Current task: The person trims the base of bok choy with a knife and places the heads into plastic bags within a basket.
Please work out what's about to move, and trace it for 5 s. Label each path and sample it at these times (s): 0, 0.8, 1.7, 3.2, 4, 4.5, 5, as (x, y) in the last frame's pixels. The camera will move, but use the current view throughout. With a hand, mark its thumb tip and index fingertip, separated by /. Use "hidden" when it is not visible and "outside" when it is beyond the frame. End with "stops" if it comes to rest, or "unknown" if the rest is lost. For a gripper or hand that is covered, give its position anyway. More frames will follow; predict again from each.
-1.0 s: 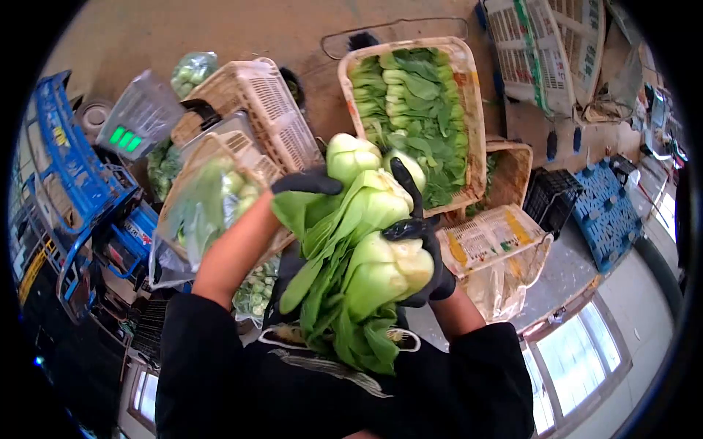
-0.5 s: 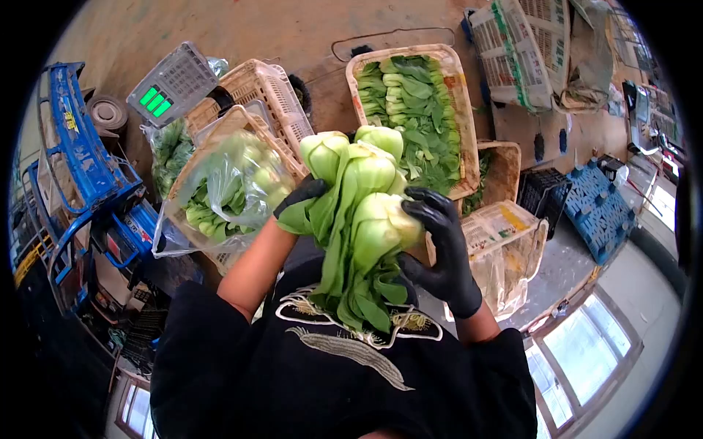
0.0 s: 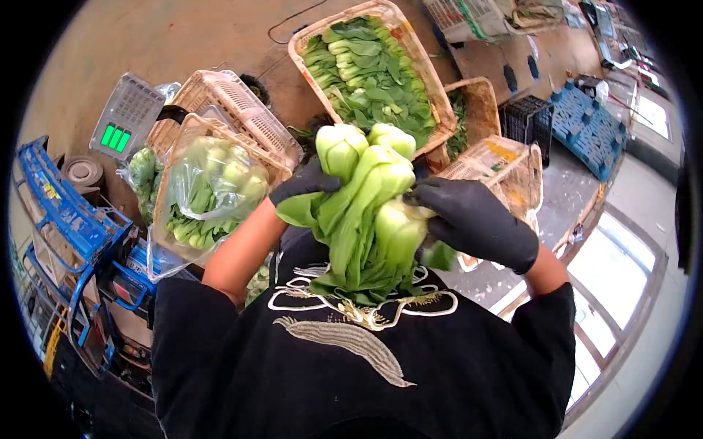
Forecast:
bunch of bok choy: (365, 203) (360, 201) (140, 297) (183, 232) (192, 229) (189, 235) (197, 218)
clear plastic bag: (209, 195) (209, 195) hidden (173, 239) stops
left hand: (347, 176)/(366, 156) (330, 164)/(354, 153) (140, 333)/(131, 303) (143, 300)/(145, 289) (154, 302)/(157, 296) stops
right hand: (429, 217)/(417, 199) (387, 258)/(418, 191) (122, 347)/(101, 304) (188, 268)/(171, 263) (195, 262)/(195, 258) (189, 259)/(187, 257) (187, 266)/(186, 272)

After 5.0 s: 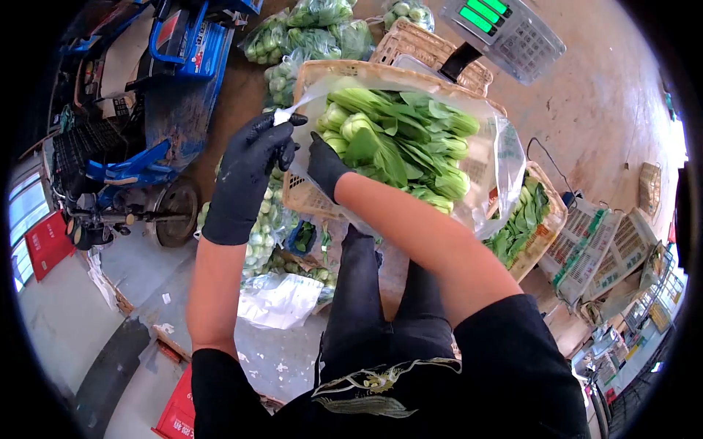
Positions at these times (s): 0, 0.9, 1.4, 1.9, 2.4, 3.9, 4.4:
bunch of bok choy: (379, 137) (384, 148) (378, 157) (376, 152) (398, 140) stops
clear plastic bag: (409, 148) (397, 148) (396, 154) stops
loose bok choy stalk: hidden hidden (391, 111) (405, 92) (556, 245) hidden hidden
left hand: (287, 128)/(303, 123) (368, 129)/(356, 109) (357, 163)/(345, 123) (363, 150)/(355, 129) (441, 180)/(444, 165) (562, 209)/(561, 191) (542, 200)/(540, 183)
right hand: (304, 142)/(289, 141) (384, 122)/(389, 105) (389, 122)/(390, 106) (406, 101)/(409, 87) (542, 249)/(548, 243) (530, 187)/(532, 179) (526, 190)/(525, 182)

